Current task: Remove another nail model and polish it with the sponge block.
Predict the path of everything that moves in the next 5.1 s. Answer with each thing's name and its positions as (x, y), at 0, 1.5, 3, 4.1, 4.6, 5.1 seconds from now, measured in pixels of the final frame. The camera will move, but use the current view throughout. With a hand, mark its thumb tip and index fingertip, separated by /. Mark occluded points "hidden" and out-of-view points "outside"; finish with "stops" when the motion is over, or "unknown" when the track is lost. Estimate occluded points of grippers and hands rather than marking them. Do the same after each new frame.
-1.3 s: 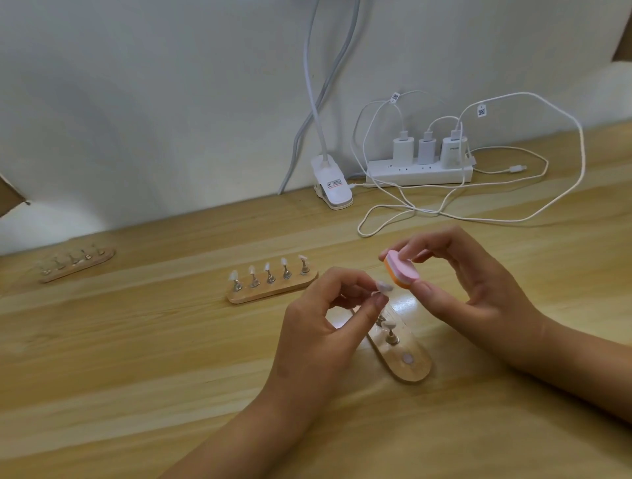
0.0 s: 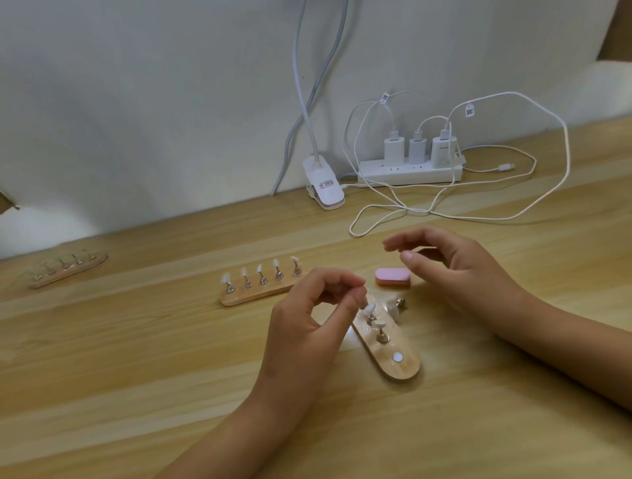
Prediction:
pink and orange sponge block: (393, 277) hidden (375, 282) (390, 270) (390, 266) (385, 284)
nail model on metal peg: (396, 307) (369, 288) hidden (372, 295) stops
right hand: (399, 256)/(384, 245) (378, 290)/(378, 288) (379, 294)/(371, 271) (385, 273)/(390, 266) (384, 269)/(392, 263) (380, 282)/(383, 276)

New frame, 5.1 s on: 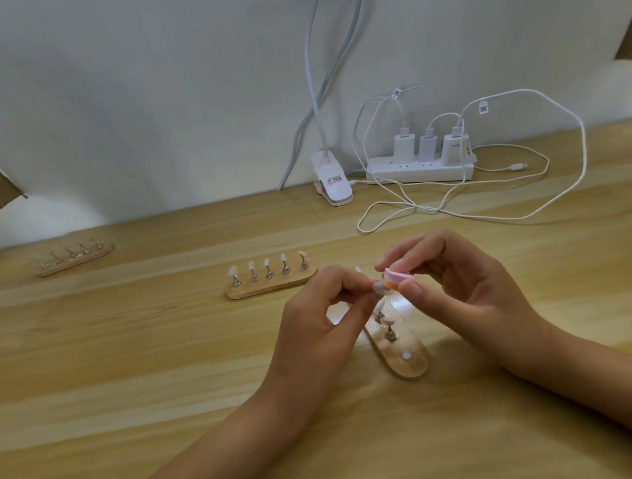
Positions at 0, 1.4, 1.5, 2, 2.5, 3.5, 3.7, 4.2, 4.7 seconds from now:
pink and orange sponge block: (397, 279) (393, 278) (396, 270) (397, 264) (394, 265) (393, 279) (390, 286) (390, 284) (392, 304)
left hand: (380, 292)/(375, 288) (376, 292)/(375, 288) (374, 291)/(373, 286) (372, 288)/(377, 283) (374, 287)/(374, 287) (374, 294)/(375, 296) (376, 296)/(375, 299) (376, 297)/(375, 301) (380, 300)/(380, 308)
right hand: (393, 277)/(395, 272) (388, 281)/(392, 271) (391, 278)/(396, 266) (397, 272)/(402, 260) (396, 272)/(387, 255) (391, 299)/(392, 280) (388, 303)/(390, 284) (390, 308)/(389, 292) (391, 317)/(389, 301)

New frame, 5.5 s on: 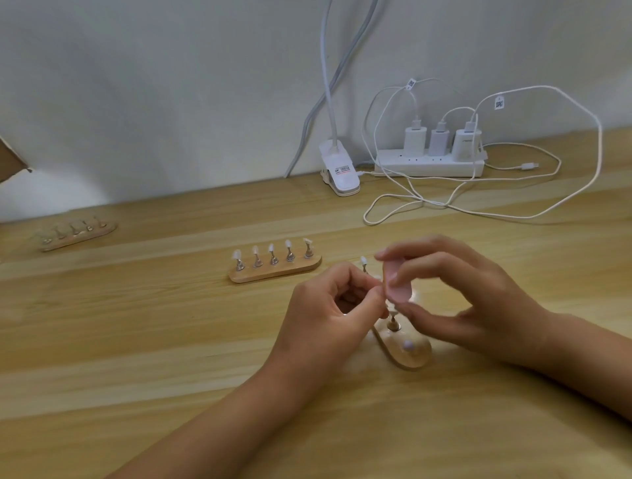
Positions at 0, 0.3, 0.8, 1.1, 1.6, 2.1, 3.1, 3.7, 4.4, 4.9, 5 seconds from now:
pink and orange sponge block: (397, 281) (397, 278) (400, 283) (396, 291) (396, 269) (395, 273) (396, 265) (396, 273) (409, 256) (399, 263) (399, 266)
nail model on metal peg: hidden hidden hidden hidden hidden hidden (387, 285) (391, 283) (397, 280) (385, 271) (384, 272)
left hand: (385, 290)/(388, 300) (385, 292)/(388, 299) (387, 290)/(386, 297) (386, 287)/(389, 295) (383, 285)/(392, 286) (386, 285)/(391, 286) (385, 287)/(390, 288) (388, 290)/(390, 297) (396, 287)/(401, 279) (389, 277)/(390, 278) (390, 277)/(390, 279)
right hand: (395, 298)/(390, 280) (399, 297)/(392, 278) (400, 299)/(396, 282) (396, 302)/(390, 284) (397, 282)/(396, 264) (394, 280)/(392, 263) (394, 277)/(400, 265) (395, 281)/(400, 270) (409, 265)/(394, 246) (403, 272)/(393, 252) (402, 271)/(392, 252)

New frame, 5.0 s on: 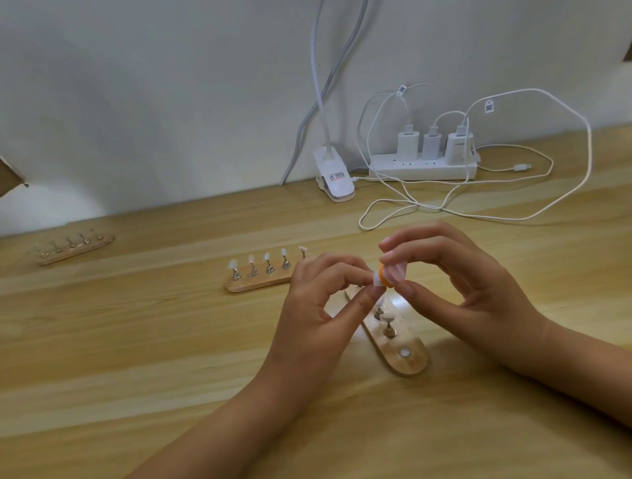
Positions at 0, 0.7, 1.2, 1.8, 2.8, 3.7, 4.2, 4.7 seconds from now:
pink and orange sponge block: (392, 273) (390, 276) (391, 272) (390, 279) (417, 238) (429, 263) stops
nail model on metal peg: (377, 279) (378, 286) hidden hidden (410, 313) (408, 347) (408, 347) hidden
left hand: (384, 284)/(384, 285) (393, 291)/(387, 292) (388, 291)/(386, 291) (385, 292)/(387, 292) (422, 320)/(416, 318) (340, 274)/(345, 287) (295, 246)/(323, 255) unknown
right hand: (395, 277)/(385, 259) (394, 285)/(378, 266) (394, 282)/(380, 264) (392, 285)/(384, 265) (413, 245)/(408, 229) (411, 270)/(403, 247) (388, 344)/(401, 322) unknown

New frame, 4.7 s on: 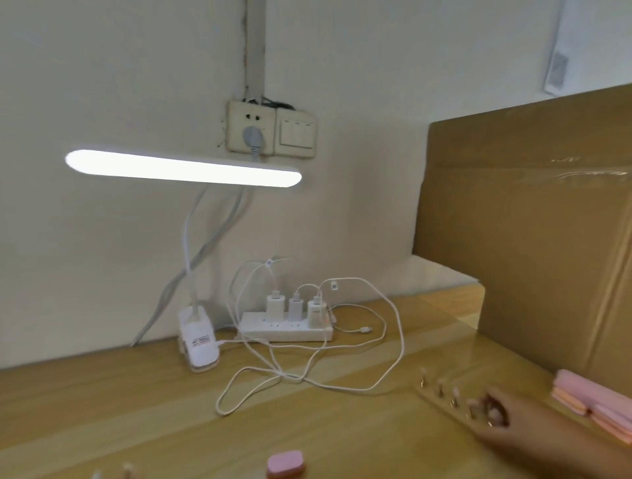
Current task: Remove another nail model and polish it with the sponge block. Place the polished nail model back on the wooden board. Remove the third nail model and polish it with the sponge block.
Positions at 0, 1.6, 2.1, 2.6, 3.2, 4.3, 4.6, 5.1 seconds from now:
pink and orange sponge block: (285, 463) (285, 463) (285, 463) (285, 463) (279, 446) (270, 443) (268, 461) outside

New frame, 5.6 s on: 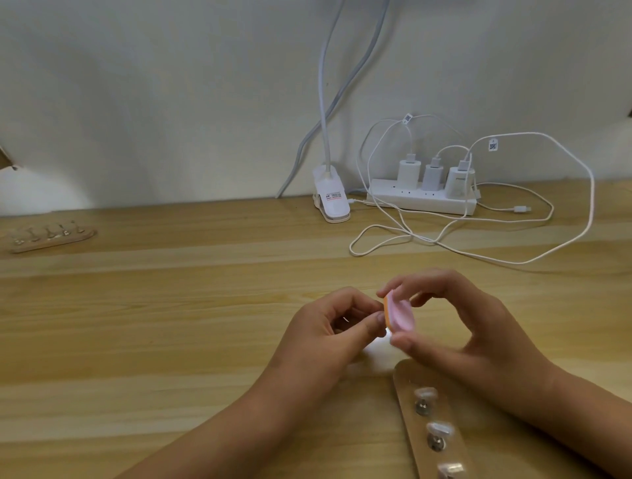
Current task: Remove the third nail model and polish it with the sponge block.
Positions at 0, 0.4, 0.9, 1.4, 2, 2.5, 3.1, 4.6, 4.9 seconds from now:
pink and orange sponge block: (398, 313) (401, 299) (404, 285) (412, 281) (397, 307) (397, 310) (405, 288) (397, 297) (396, 309)
left hand: (390, 316)/(392, 327) (394, 316)/(391, 327) (394, 316)/(393, 319) (390, 314)/(392, 313) (391, 317)/(393, 313) (397, 316)/(394, 316) (388, 313)/(390, 313) (393, 315)/(392, 330) (381, 315)/(385, 330)
right hand: (392, 328)/(395, 291) (397, 318)/(391, 285) (399, 301)/(400, 278) (404, 299)/(404, 274) (394, 313)/(394, 288) (390, 323)/(394, 291) (401, 297)/(400, 279) (396, 324)/(384, 279) (394, 333)/(381, 284)

